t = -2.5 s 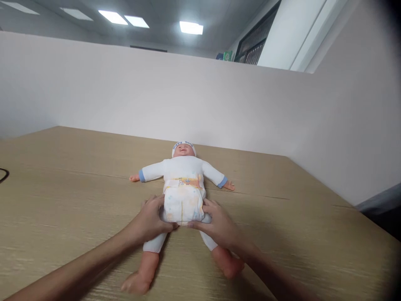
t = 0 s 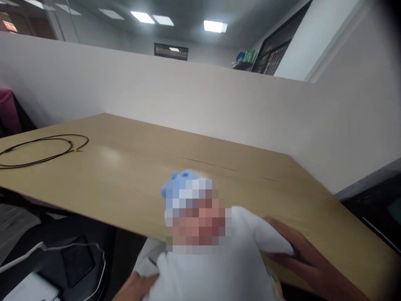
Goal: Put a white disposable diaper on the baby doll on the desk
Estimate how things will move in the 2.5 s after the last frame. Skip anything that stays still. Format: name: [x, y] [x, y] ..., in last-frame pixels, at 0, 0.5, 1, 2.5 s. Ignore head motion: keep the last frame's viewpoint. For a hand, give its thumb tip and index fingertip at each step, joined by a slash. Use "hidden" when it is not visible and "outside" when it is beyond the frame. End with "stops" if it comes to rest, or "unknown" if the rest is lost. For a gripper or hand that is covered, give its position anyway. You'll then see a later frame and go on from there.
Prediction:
baby doll in white outfit: [216, 280] outside outside outside
left hand: [160, 285]/[168, 246] outside/[143, 292] outside/[159, 279] outside
right hand: [264, 246]/[251, 221] outside [214, 296]/[206, 292] unknown

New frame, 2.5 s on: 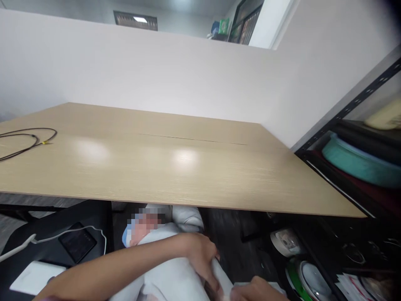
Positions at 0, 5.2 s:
baby doll in white outfit: [175, 283] [146, 252]

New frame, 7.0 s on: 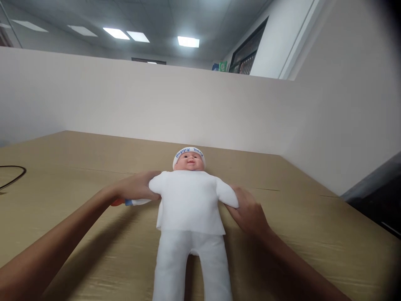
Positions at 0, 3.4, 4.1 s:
baby doll in white outfit: [190, 222] [190, 188] [190, 188]
left hand: [160, 197]/[167, 186] outside outside
right hand: [227, 197]/[226, 187] outside outside/[166, 293]

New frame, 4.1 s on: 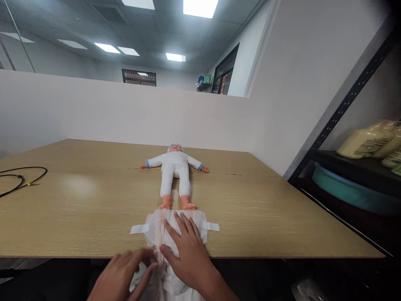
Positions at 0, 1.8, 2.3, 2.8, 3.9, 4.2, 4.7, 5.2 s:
baby doll in white outfit: [175, 166] [180, 154] [178, 154] [178, 157] [174, 165] stops
white disposable diaper: [175, 251] hidden hidden [171, 174] [171, 174] [171, 177] [174, 163] [174, 163]
left hand: [153, 266]/[154, 260] [179, 158]/[185, 154] [178, 157]/[184, 152] [180, 170]/[188, 167] [153, 194]/[165, 191] [160, 200]/[165, 196] [168, 157]/[168, 160] [172, 152]/[169, 158]

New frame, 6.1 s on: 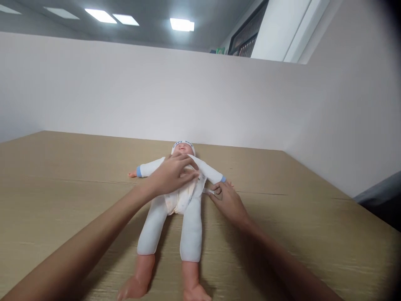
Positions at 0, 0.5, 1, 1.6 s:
left hand: [193, 168]/[192, 166] [203, 187]/[199, 177] [203, 188]/[201, 174] [194, 182]/[202, 168]
right hand: [211, 191]/[213, 190] [207, 190]/[214, 195] [196, 173]/[202, 180] [197, 169]/[202, 180]

